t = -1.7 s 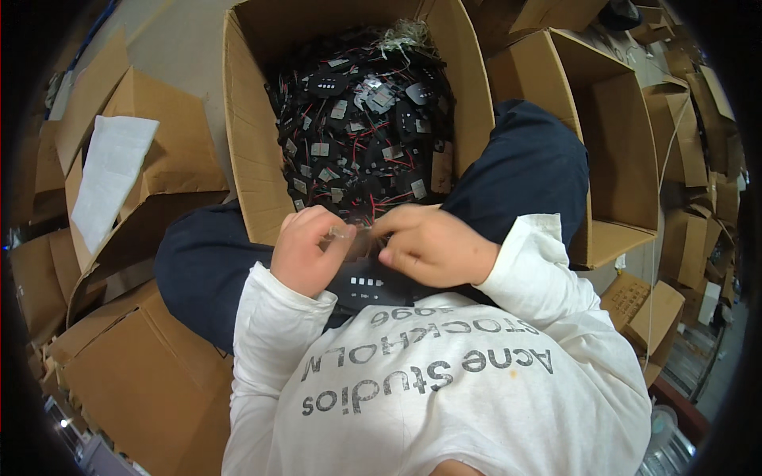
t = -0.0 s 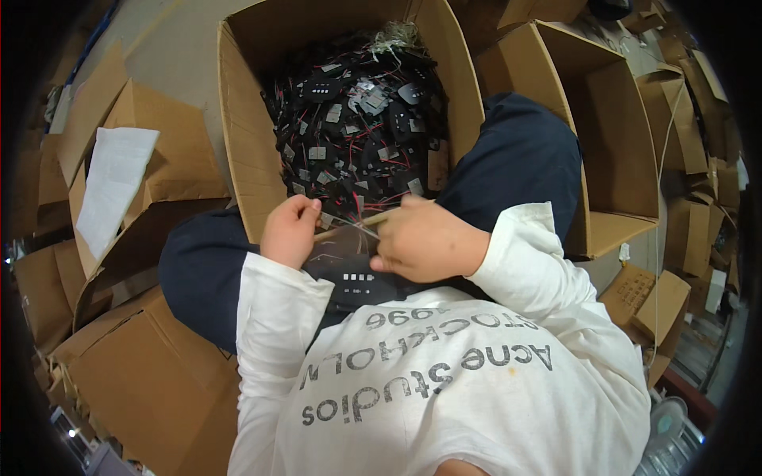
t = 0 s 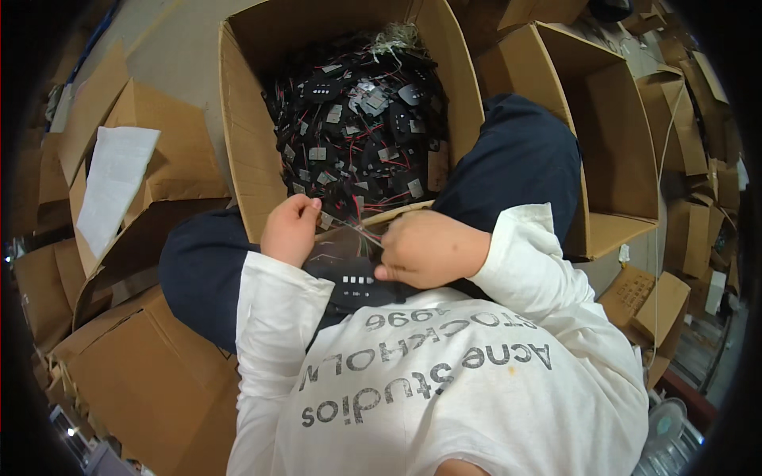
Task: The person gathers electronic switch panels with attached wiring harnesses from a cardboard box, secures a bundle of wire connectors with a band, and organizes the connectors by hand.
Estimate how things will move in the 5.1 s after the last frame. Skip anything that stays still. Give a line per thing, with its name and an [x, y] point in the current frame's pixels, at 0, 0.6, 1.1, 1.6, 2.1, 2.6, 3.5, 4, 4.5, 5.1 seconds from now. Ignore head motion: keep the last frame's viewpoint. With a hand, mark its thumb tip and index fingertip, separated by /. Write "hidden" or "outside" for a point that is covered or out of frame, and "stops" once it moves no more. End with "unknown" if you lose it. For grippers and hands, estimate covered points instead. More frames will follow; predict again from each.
banded bundle of black wired switch panels: [355, 271] [595, 37] hidden hidden hidden hidden hidden hidden hidden hidden
bunch of black switch panels with wire connectors: hidden hidden hidden [313, 183] [331, 117] [356, 106] [362, 33] [429, 5] [398, 30] [368, 58]
left hand: [323, 206]/[323, 216] [305, 192]/[307, 189] [313, 181]/[309, 178] [321, 204]/[318, 189] [303, 94]/[299, 107] [311, 60]/[321, 81] [365, 71]/[370, 59] [377, 198]/[382, 186] [377, 217]/[374, 215] [308, 114]/[303, 115]
right hand: [388, 272]/[407, 261] [658, 100]/[635, 91] [571, 40]/[552, 25] [391, 70]/[390, 65] [401, 83]/[409, 82] [377, 69]/[404, 88] [360, 42]/[357, 27] outside [430, 11]/[430, 20] [383, 73]/[371, 57]

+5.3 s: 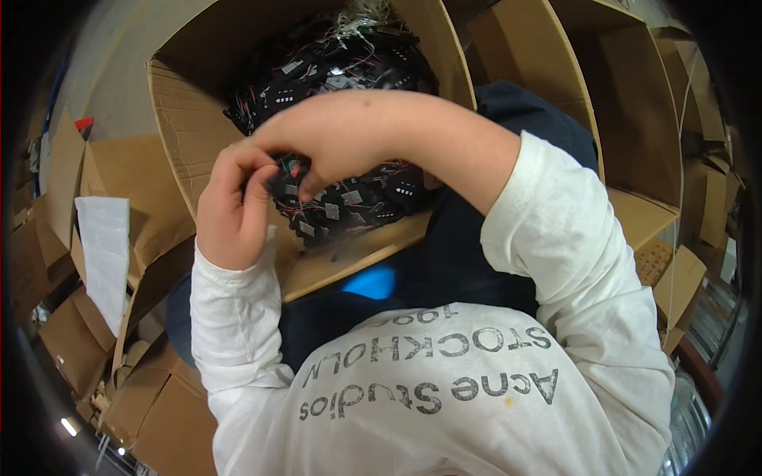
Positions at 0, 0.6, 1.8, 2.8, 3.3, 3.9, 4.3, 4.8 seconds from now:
bunch of black switch panels with wire connectors: [289, 174] outside [278, 96] outside [279, 80] outside outside [292, 16]
left hand: [258, 166]/[260, 162] [337, 196]/[321, 196] [245, 82]/[263, 78] [304, 145]/[298, 147] [281, 94]/[276, 79] [328, 148]/[331, 134] [335, 164]/[336, 157] [238, 129]/[229, 133]
right hand: [295, 193]/[252, 162] [308, 3]/[321, 3] [281, 104]/[247, 87] outside/[302, 7] [290, 99]/[249, 75] outside outside [302, 29]/[299, 21]

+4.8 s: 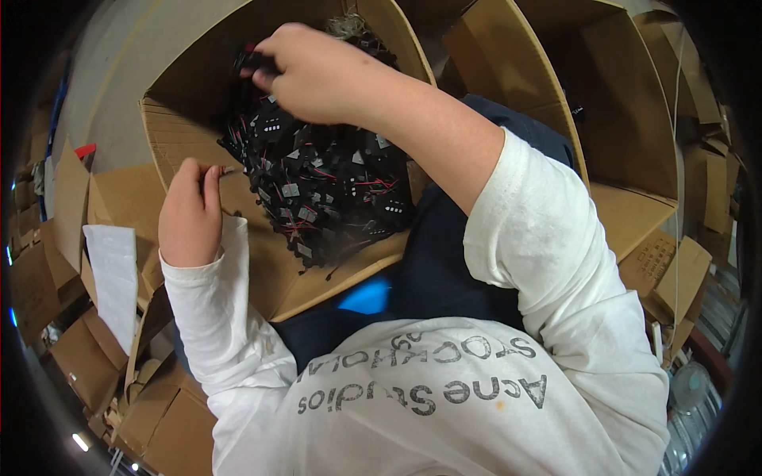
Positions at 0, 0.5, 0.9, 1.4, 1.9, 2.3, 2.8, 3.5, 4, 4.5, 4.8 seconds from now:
bunch of black switch panels with wire connectors: [256, 64] [265, 49] [269, 49] [255, 74] [263, 80] [205, 97] [244, 101] [271, 18] [266, 28] [272, 39] [267, 43]
left hand: [224, 168]/[217, 171] [302, 151]/[299, 141] [321, 187]/[317, 183] [334, 185]/[326, 177] [332, 183]/[336, 174] [320, 192]/[319, 187] [223, 138]/[223, 129] [363, 194]/[366, 183] [336, 192]/[332, 193] [243, 171]/[235, 176] [179, 129]/[180, 134]
right hand: [265, 77]/[264, 66] [272, 68]/[282, 64] [273, 71]/[286, 71] [268, 94]/[280, 84] [270, 101]/[281, 85] [272, 89]/[286, 80] [255, 110]/[237, 99] [303, 39]/[304, 27] [296, 60]/[291, 50] [305, 59]/[285, 44] [299, 70]/[276, 52]

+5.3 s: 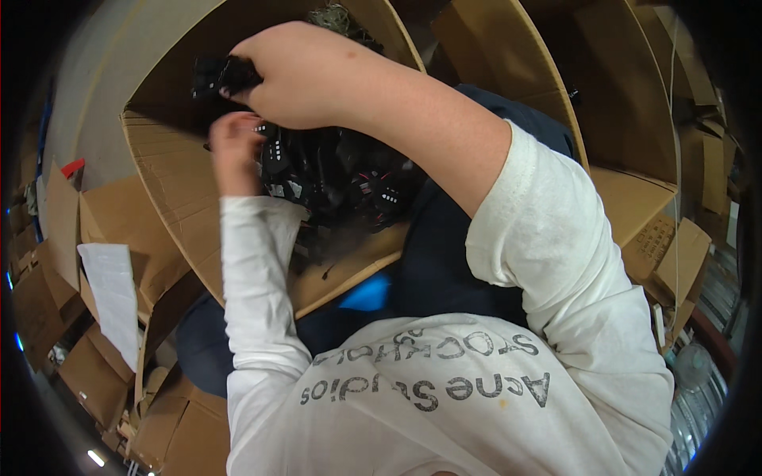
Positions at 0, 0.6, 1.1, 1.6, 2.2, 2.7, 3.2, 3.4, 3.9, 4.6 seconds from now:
bunch of black switch panels with wire connectors: [227, 77] [235, 68] [233, 65] [219, 120] [242, 19] [233, 16] [222, 67] [217, 97] [235, 34] [242, 51]
left hand: [250, 139]/[248, 119] [356, 191]/[356, 186] [210, 180]/[207, 190] [200, 145]/[182, 130] [318, 154]/[309, 140] [257, 163]/[254, 162] [195, 143]/[192, 148] [219, 127]/[215, 118] [298, 187]/[277, 172] [202, 141]/[212, 123]
right hand: [237, 102]/[235, 93] [245, 89]/[248, 80] [267, 87]/[260, 83] [241, 143]/[227, 140] [244, 49]/[244, 48] [253, 30]/[241, 25] [248, 76]/[231, 62] [247, 110]/[226, 100] [247, 44]/[239, 36] [223, 92]/[235, 95]

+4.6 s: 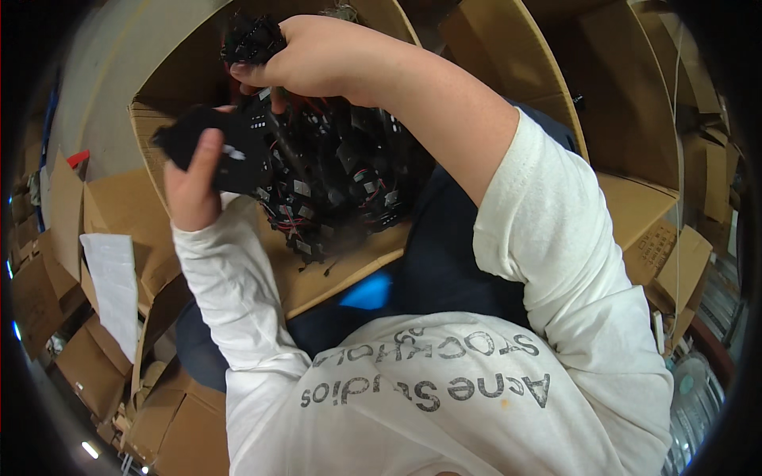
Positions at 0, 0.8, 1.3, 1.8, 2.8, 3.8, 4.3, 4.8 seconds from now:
bunch of black switch panels with wire connectors: [254, 43] outside [272, 18] [230, 84] [273, 8] [231, 125] outside outside
left hand: [209, 131]/[219, 114] [312, 160]/[299, 141] [188, 141]/[189, 121] [207, 123]/[214, 107] [216, 125]/[232, 123] [199, 133]/[192, 103] [317, 118]/[302, 110] [296, 134]/[289, 139]
right hand: [232, 82]/[244, 86] [258, 13]/[266, 17] [257, 52]/[272, 54] [244, 111]/[247, 75] [297, 26]/[293, 9] [251, 142]/[248, 138] outside [329, 2]/outside

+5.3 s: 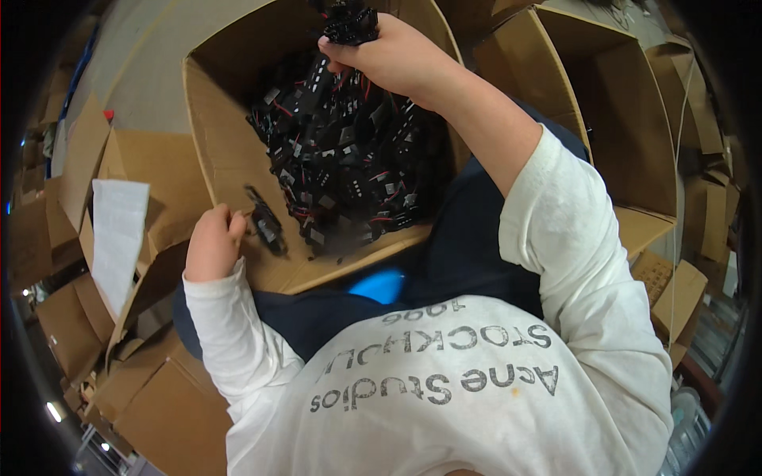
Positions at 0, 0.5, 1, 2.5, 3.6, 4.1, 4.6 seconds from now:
bunch of black switch panels with wire connectors: [350, 29] [291, 196] [364, 96] [313, 240] [295, 279] [341, 303] [302, 250]
left hand: [237, 214]/[227, 223] [262, 206]/[276, 211] [304, 190]/[300, 179] [296, 261]/[294, 255] [273, 325]/[260, 245] [312, 314]/[308, 264] outside
right hand: [320, 57]/[330, 60] [292, 216]/[275, 203] [345, 106]/[347, 99] [289, 261]/[281, 245] [285, 287]/[290, 267] [311, 281]/[282, 251] [289, 270]/[283, 248]

